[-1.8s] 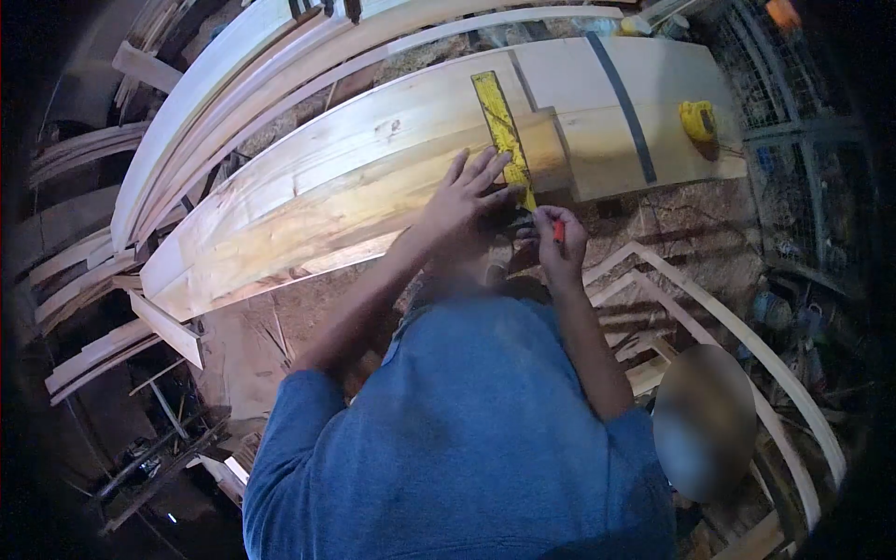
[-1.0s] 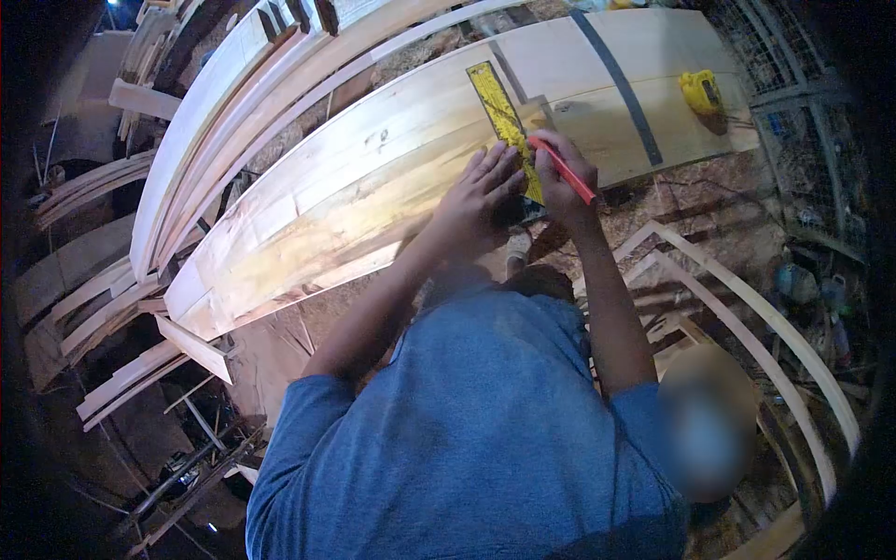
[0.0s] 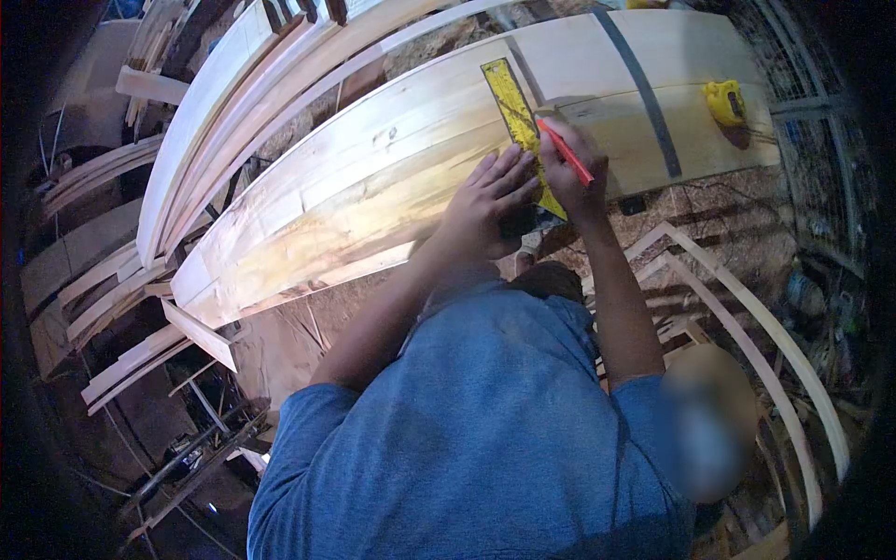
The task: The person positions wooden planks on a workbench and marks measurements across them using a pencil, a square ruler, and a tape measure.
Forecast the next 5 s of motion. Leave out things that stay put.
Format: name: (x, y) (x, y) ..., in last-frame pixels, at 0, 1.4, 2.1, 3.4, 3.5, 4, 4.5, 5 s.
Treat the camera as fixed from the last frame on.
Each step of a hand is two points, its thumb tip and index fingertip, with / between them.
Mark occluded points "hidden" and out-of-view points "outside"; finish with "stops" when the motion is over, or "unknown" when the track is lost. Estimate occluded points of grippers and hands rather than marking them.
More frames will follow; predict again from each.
yellow try square with black handle: (524, 133) (521, 143) (494, 153) stops
red pencil: (566, 151) (607, 262) (556, 173) (536, 162) (536, 163) (535, 165) (528, 156) (561, 206)
left hand: (524, 231)/(542, 179) (515, 231)/(530, 184) (484, 230)/(502, 197) (494, 248)/(505, 196) stops
right hand: (548, 137)/(549, 123) (592, 252)/(589, 244) (538, 160)/(536, 149) (523, 151)/(519, 138) (522, 151)/(518, 137) (521, 152)/(518, 137) (517, 150)/(515, 138) (536, 193)/(541, 195)

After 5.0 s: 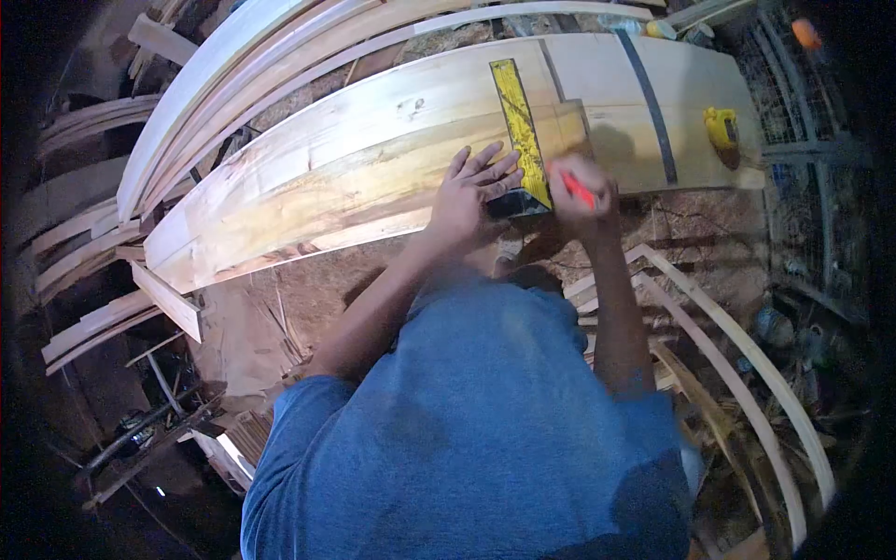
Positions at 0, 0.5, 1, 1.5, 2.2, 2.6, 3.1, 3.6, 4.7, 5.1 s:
yellow try square with black handle: (524, 133) (416, 174) (231, 257) (211, 253) (210, 254) (213, 254) (210, 254) (210, 256) (215, 267) (213, 267)
red pencil: (577, 188) (598, 167) (280, 176) (179, 227) (185, 203) (188, 204) (183, 206) (184, 213) (192, 256) (192, 252)
left hand: (506, 218)/(521, 174) (397, 235)/(391, 203) (252, 286)/(264, 279) (223, 270)/(245, 277) (223, 266)/(234, 281) (226, 265)/(238, 281) (226, 265)/(237, 282) (227, 265)/(240, 281) (220, 267)/(230, 277) (218, 266)/(228, 276)
right hand: (555, 173)/(560, 176) (573, 165)/(573, 153) (272, 187)/(278, 185) (179, 236)/(185, 232) (182, 210)/(189, 211) (185, 210)/(191, 212) (180, 212)/(188, 213) (181, 221)/(188, 221) (193, 265)/(199, 264) (192, 261)/(199, 261)

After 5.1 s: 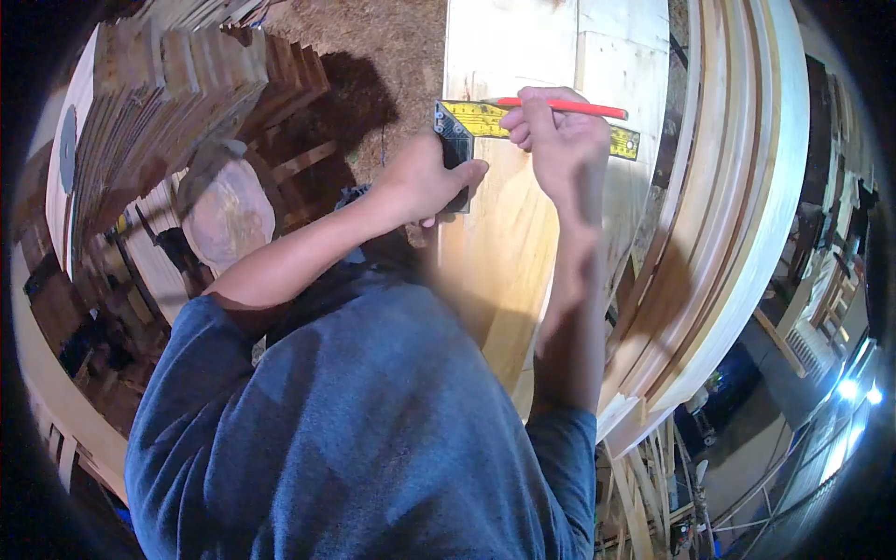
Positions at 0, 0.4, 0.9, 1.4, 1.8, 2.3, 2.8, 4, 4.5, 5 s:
yellow try square with black handle: (490, 120) (496, 120) (513, 122) (513, 123) (508, 121) (519, 123) (523, 150) (520, 152) (485, 149) (502, 149)
red pencil: (559, 106) (563, 102) (596, 112) (645, 133) (641, 129) (637, 124) (604, 225) (631, 207) (540, 129) (567, 131)
left hand: (485, 171)/(453, 175) (484, 172)/(447, 171) (483, 171)/(448, 164) (479, 171)/(446, 166) (478, 167)/(447, 190) (477, 169)/(450, 188) (475, 196)/(441, 176) (474, 190)/(435, 179) stops
right hand: (538, 94)/(526, 104) (537, 91)/(527, 100) (566, 103)/(556, 114) (625, 116)/(615, 124) (542, 97)/(549, 106) (606, 109)/(597, 116) (611, 206)/(614, 187) (622, 186)/(611, 171) (513, 117)/(502, 128) (537, 125)/(524, 135)

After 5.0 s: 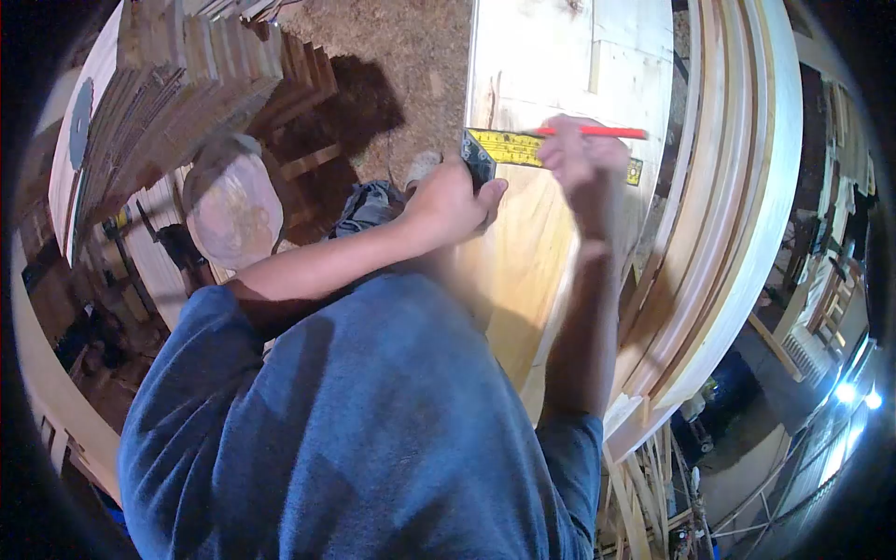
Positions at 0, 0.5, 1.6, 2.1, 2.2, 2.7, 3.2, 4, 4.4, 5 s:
yellow try square with black handle: (524, 148) (506, 146) (530, 150) (528, 112) (526, 44) outside stops
red pencil: (588, 132) (564, 130) (561, 151) (627, 309) (625, 364) (525, 431) (473, 457) hidden hidden (457, 180)
short yellowish wooden plank: (511, 301) (511, 301) (511, 301) (511, 301) (511, 301) (511, 301) (481, 343) (483, 297) (528, 117) outside
left hand: (498, 185)/(458, 171) (499, 187)/(460, 173) (498, 181)/(464, 175) (484, 150)/(455, 146) (490, 84)/(462, 92) (536, 89)/(528, 68) (472, 126)/(463, 99) (451, 190)/(463, 175) outside/(500, 1) (343, 18)/(351, 29)
right hand: (561, 124)/(548, 134) (541, 121)/(529, 132) (565, 141)/(566, 150) (623, 277)/(625, 261) (631, 341)/(634, 330) (482, 458)/(484, 461) (476, 457)/(480, 458) (484, 472)/(483, 465) (518, 419)/(508, 404) (441, 142)/(429, 147)

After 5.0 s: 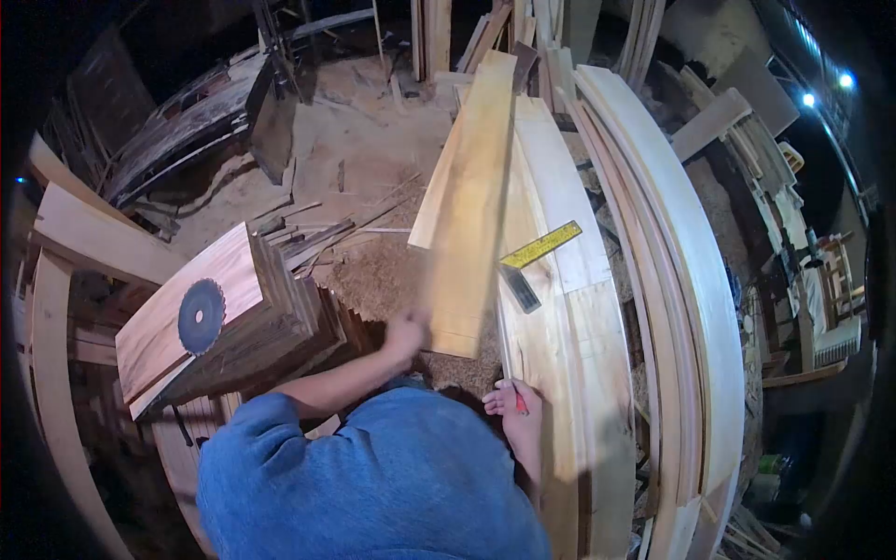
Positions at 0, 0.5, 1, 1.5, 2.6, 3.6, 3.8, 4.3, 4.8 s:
red pencil: (519, 400) (527, 417) (536, 484) outside outside outside outside outside hidden
short yellowish wooden plank: (469, 203) (466, 164) (483, 143) stops
left hand: (426, 312)/(430, 318) (403, 232)/(398, 237) (443, 218)/(434, 219) (569, 486)/(580, 479) (566, 490)/(583, 478) outside outside outside outside
right hand: (509, 384)/(501, 388) (519, 399)/(516, 400) (541, 469)/(535, 467) outside outside outside outside outside outside

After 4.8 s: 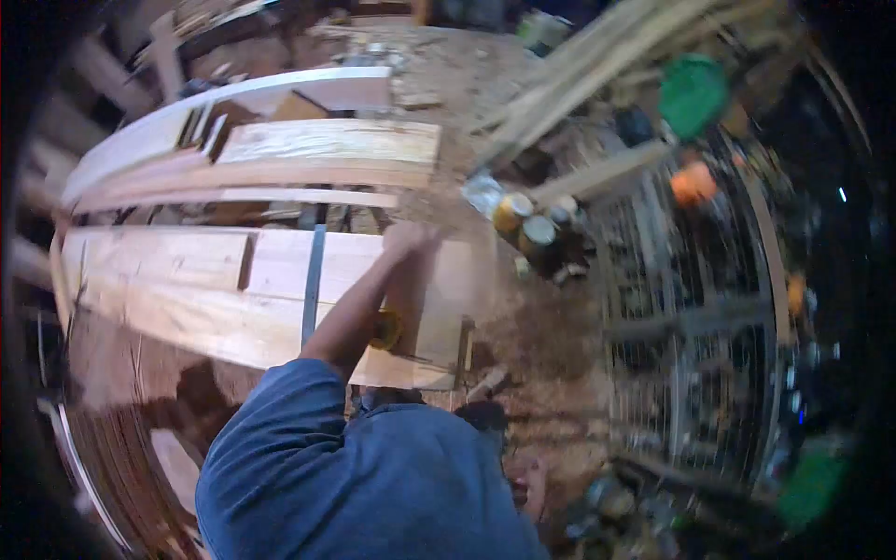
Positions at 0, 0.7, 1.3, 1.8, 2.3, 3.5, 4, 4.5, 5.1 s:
red pencil: hidden hidden hidden hidden hidden (330, 72) (340, 85) (324, 89) (329, 87)
narrow wood offcut: hidden hidden hidden hidden (268, 212) (268, 212) (285, 210) (296, 255) (295, 214)
left hand: (429, 236)/(422, 240) (421, 230)/(403, 242) (404, 203)/(401, 227) (376, 66)/(383, 76) (350, 16)/(359, 23) (323, 77)/(328, 81) (307, 185)/(310, 190) (312, 235)/(309, 247) (302, 188)/(302, 196)
right hand: (525, 459)/(525, 461) (603, 369)/(602, 374) (564, 223)/(565, 225) (517, 118)/(518, 119) (459, 72)/(463, 74) (332, 73)/(331, 75) (340, 87)/(339, 86) (326, 91)/(324, 92) (329, 91)/(330, 91)

